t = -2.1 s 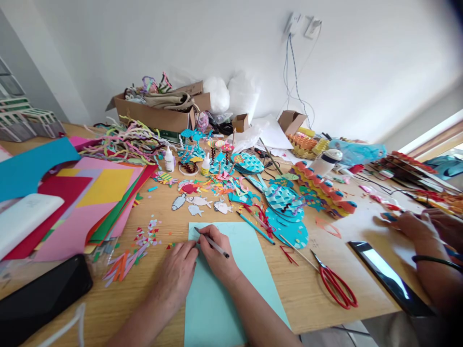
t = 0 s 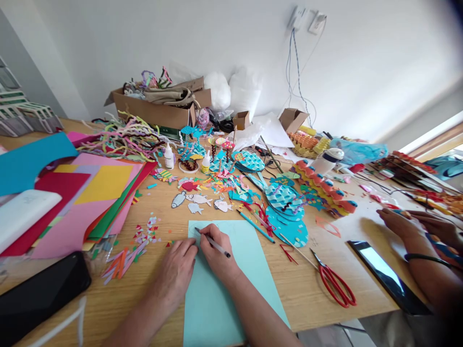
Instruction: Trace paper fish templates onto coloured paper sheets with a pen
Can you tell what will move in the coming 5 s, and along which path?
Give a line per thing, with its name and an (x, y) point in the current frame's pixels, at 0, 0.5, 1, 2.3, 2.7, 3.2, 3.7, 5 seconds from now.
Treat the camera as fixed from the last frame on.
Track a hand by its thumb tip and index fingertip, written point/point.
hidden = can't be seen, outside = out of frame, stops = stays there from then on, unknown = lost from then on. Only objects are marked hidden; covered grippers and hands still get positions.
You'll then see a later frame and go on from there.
left hand: (189, 256)/(198, 256) (188, 256)/(199, 254) (189, 256)/(199, 253) (189, 256)/(199, 254) (188, 255)/(196, 244) stops

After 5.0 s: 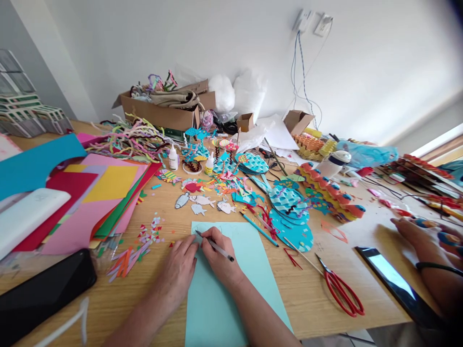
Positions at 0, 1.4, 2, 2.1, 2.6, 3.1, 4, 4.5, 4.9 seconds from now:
grey pen with black tip: (215, 246) (215, 246) (235, 246) (246, 248) (222, 241) (215, 247) (214, 248) (219, 246) (255, 240)
left hand: (189, 255)/(199, 246) (189, 255)/(199, 247) (189, 254)/(200, 245) (190, 255)/(199, 246) (191, 254)/(199, 243) (191, 253)/(200, 246) (191, 254)/(199, 244) (191, 253)/(200, 244) (198, 255)/(209, 247)
right hand: (205, 239)/(201, 239) (204, 239)/(201, 239) (220, 237)/(218, 237) (230, 239)/(228, 239) (209, 237)/(208, 239) (204, 240)/(201, 240) (204, 241)/(200, 241) (206, 239)/(204, 238) (241, 234)/(239, 233)

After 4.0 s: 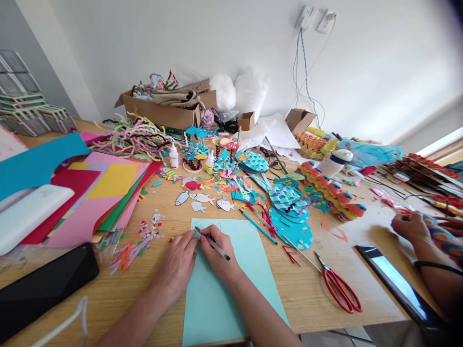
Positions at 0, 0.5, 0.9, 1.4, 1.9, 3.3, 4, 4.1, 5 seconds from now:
grey pen with black tip: (213, 244) (217, 242) (253, 236) (240, 235) stops
left hand: (190, 250)/(199, 240) (190, 249)/(199, 240) (197, 250)/(208, 243) (214, 249)/(222, 239) stops
right hand: (203, 237)/(199, 237) (206, 235)/(203, 234) (240, 231)/(238, 230) (230, 231)/(227, 232) (228, 233)/(224, 233) stops

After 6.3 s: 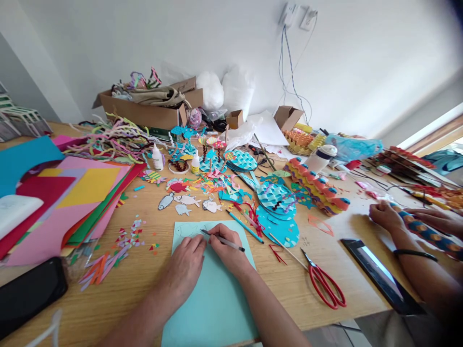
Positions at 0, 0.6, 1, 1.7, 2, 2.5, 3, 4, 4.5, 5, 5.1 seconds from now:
grey pen with black tip: (223, 240) (255, 242) (266, 318) (254, 308) (251, 298) (260, 302) (263, 307) (250, 322) (263, 327) (264, 313) (275, 282)
light mint-blue paper sheet: (212, 282) (214, 285) (215, 284) (219, 281) (219, 276) (216, 281) (209, 282) (213, 289) (206, 284) (200, 293) (195, 287)
left hand: (198, 253)/(207, 242) (198, 256)/(207, 246) (178, 336)/(199, 302) (185, 332)/(200, 302) (187, 324)/(196, 298) (178, 312)/(178, 321) (180, 315)/(185, 316) unknown
right hand: (212, 237)/(207, 237) (238, 231)/(235, 231) (247, 304)/(240, 293) (242, 317)/(236, 293) (241, 310)/(237, 293) (249, 299)/(245, 284) (252, 296)/(245, 283) outside/(235, 315) (257, 332)/(245, 324) (253, 316)/(238, 289) (269, 288)/(254, 257)

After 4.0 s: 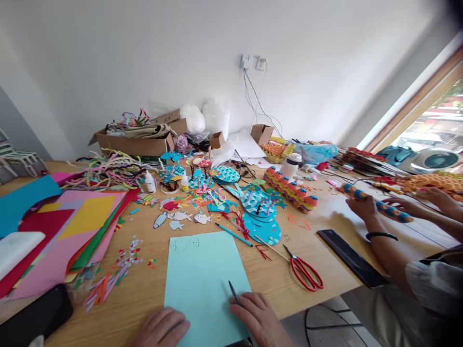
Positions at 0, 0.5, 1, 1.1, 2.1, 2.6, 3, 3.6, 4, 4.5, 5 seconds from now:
grey pen with black tip: (241, 312) (249, 309) (247, 295) (255, 270) (249, 235) (235, 257) (235, 270) (320, 264) (344, 259) (320, 237) (202, 236)
light mint-blue paper sheet: (206, 286) (196, 278) (194, 282) (190, 283) (188, 282) (185, 277) (201, 273) (273, 278) (308, 269) (308, 266) (283, 270)
teal pencil: (234, 235) (234, 235) (234, 235) (234, 235) (229, 227) (235, 227) stops
right hand: outside/(228, 309) (244, 315)/(235, 310) (240, 301)/(226, 280) (252, 277)/(236, 252) (236, 231)/(232, 231) (227, 258)/(226, 264) (227, 270)/(222, 270) (301, 267)/(301, 258) (335, 264)/(333, 261) (313, 235)/(310, 237) (193, 238)/(191, 243)

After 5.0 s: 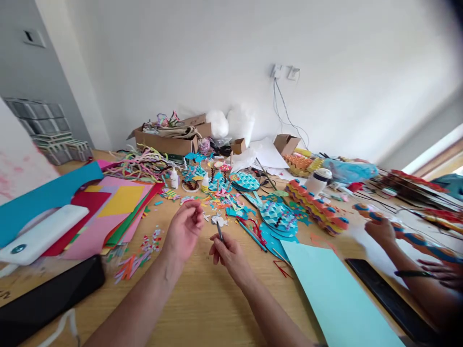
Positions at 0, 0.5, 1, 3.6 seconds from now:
grey pen with black tip: (221, 237) (221, 241) (216, 245) (214, 245)
left hand: (197, 210)/(198, 206) (169, 184)/(170, 181) (116, 202)/(111, 198) (108, 196)/(106, 191)
right hand: (213, 237)/(210, 242) (216, 237)/(211, 240) (210, 243)/(205, 248) (207, 246)/(204, 250)

